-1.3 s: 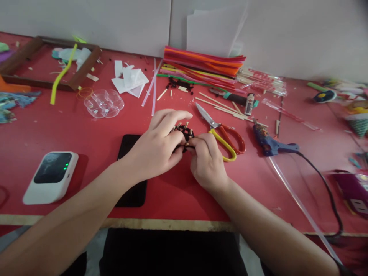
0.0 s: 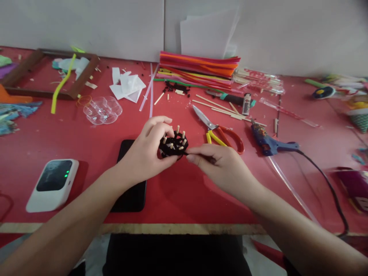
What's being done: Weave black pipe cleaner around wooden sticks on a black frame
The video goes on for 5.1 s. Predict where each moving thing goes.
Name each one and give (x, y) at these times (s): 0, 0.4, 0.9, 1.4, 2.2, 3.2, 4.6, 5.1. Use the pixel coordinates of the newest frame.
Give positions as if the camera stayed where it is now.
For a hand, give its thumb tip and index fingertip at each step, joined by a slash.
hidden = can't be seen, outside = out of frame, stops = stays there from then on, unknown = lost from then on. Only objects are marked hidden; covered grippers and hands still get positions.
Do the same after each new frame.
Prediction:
black round frame with wooden sticks: (173, 144) (182, 158) (182, 148) (181, 145) (180, 139) (180, 146) (181, 153) (177, 140)
black pipe cleaner: (193, 155) (192, 148) (204, 154) (194, 158) (202, 153) (198, 148) hidden (204, 160)
left hand: (177, 154)/(173, 138) (182, 163)/(176, 154) (177, 156)/(181, 152) (170, 151)/(180, 151) (174, 149)/(180, 144) (186, 154)/(173, 119) (190, 173)/(190, 129) (185, 160)/(178, 124)
right hand: (188, 155)/(182, 156) (192, 149)/(195, 150) (194, 155)/(192, 153) (197, 148)/(185, 140) (189, 154)/(195, 152) (194, 152)/(195, 145) (192, 158)/(191, 156) (190, 159)/(200, 141)

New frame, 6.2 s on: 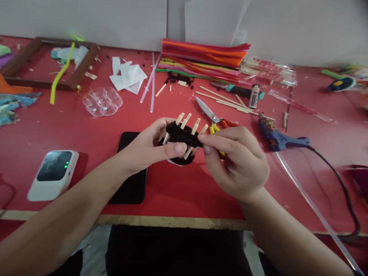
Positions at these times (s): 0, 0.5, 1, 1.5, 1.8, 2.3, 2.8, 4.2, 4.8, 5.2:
black round frame with wooden sticks: (182, 141) (182, 145) (183, 137) (172, 124) (176, 129) (174, 129) (175, 130) (177, 139) (174, 135) (176, 138)
black pipe cleaner: (200, 143) (197, 155) (209, 150) (207, 143) (207, 137) (208, 137) (204, 134) (215, 159) (192, 149) (194, 143)
left hand: (186, 146)/(182, 130) (191, 141)/(193, 135) (187, 161)/(191, 111) (184, 139)/(172, 109) (182, 143)/(180, 111) (186, 146)/(178, 112) (189, 148)/(173, 117) (183, 160)/(183, 126) (181, 149)/(175, 122) (187, 153)/(177, 126)
right hand: (207, 145)/(197, 141) (204, 151)/(195, 154) (203, 150)/(204, 146) (205, 143)/(205, 143) (210, 136)/(213, 137) (213, 137)/(216, 140) (210, 138)/(207, 139) (201, 151)/(197, 156) (199, 153)/(190, 152) (204, 141)/(195, 144)

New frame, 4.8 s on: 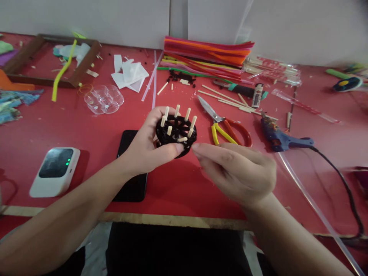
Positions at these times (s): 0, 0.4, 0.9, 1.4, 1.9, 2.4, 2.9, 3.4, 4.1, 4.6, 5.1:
black round frame with wooden sticks: (175, 133) (177, 136) (178, 142) (179, 136) (182, 143) (180, 140) (173, 129) (177, 138) (178, 136) (176, 134) (170, 121)
black pipe cleaner: (194, 148) (196, 142) (191, 149) (212, 153) (210, 154) (203, 149) (212, 138) (193, 143) (214, 149) (222, 191) (216, 144)
left hand: (182, 147)/(177, 120) (189, 152)/(179, 125) (187, 153)/(183, 129) (190, 154)/(181, 124) (187, 162)/(190, 131) (188, 158)/(186, 128) (185, 147)/(173, 114) (189, 145)/(181, 125) (188, 152)/(179, 121) (188, 149)/(180, 120) (180, 134)/(164, 109)
right hand: (201, 152)/(192, 151) (206, 140)/(197, 142) (201, 148)/(189, 151) (200, 148)/(197, 154) (195, 151)/(199, 159) (196, 149)/(196, 154) (219, 130)/(209, 134) (200, 145)/(189, 144) (198, 144)/(197, 148) (196, 139)/(197, 145) (224, 123)/(223, 135)

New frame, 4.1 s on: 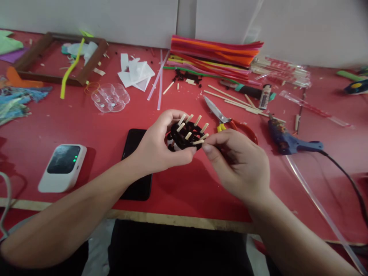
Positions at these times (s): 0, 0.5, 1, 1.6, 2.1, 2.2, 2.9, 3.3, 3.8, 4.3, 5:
black round frame with wooden sticks: (185, 136) (183, 135) (177, 121) (185, 138) (189, 141) (189, 141) (190, 145) (187, 140) (193, 138) (190, 132) (186, 126)
black pipe cleaner: (221, 150) (229, 194) (223, 146) (203, 143) (222, 158) (223, 158) (215, 149) (212, 143) (235, 176) (208, 142) (211, 138)
left hand: (195, 152)/(187, 121) (195, 149)/(187, 120) (186, 134)/(171, 109) (196, 145)/(187, 121) (198, 157)/(191, 129) (198, 158)/(191, 129) (195, 163)/(194, 128) (190, 144)/(185, 117) (188, 136)/(192, 117) (199, 149)/(191, 116) (202, 147)/(185, 108)
right hand: (205, 145)/(204, 149) (204, 140)/(204, 146) (232, 124)/(230, 136) (211, 141)/(200, 143) (206, 149)/(207, 141) (206, 151)/(204, 134) (206, 154)/(207, 138) (213, 144)/(229, 126) (211, 139)/(218, 141) (202, 147)/(206, 147) (219, 141)/(209, 139)

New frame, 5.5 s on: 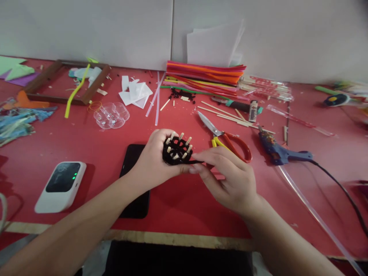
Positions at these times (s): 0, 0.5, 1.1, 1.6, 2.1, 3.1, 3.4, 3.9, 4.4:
black round frame with wooden sticks: (177, 151) (184, 148) (181, 150) (181, 148) (181, 150) (182, 148) (181, 146) (184, 153) (182, 156)
black pipe cleaner: (197, 163) (214, 153) (216, 162) (222, 206) (214, 163) (192, 162) (193, 161) (200, 160) (207, 159)
left hand: (195, 172)/(176, 139) (190, 153)/(180, 133) (190, 166)/(185, 130) (180, 160)/(184, 129) (183, 158)/(187, 130) (191, 159)/(184, 133) (190, 161)/(185, 133) (182, 149)/(181, 137) (191, 161)/(185, 140)
right hand: (198, 164)/(190, 160) (212, 155)/(207, 154) (203, 160)/(203, 163) (198, 159)/(199, 164) (203, 160)/(200, 161) (204, 165)/(189, 163) (200, 165)/(190, 162) (212, 159)/(197, 163) (203, 156)/(197, 158)

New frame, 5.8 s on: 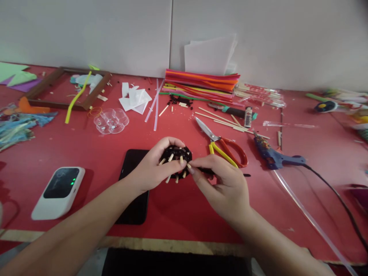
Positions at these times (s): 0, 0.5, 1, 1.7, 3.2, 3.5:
black round frame with wooden sticks: (176, 163) (176, 163) (177, 166) (178, 166) (178, 156) (178, 151)
black pipe cleaner: (207, 171) (207, 170) (195, 169) (197, 171) (209, 171) (213, 174)
left hand: (187, 161)/(182, 150) (186, 163)/(182, 151) (188, 169)/(183, 153) (187, 165)/(183, 152) (186, 165)/(183, 158) (181, 160)/(184, 159)

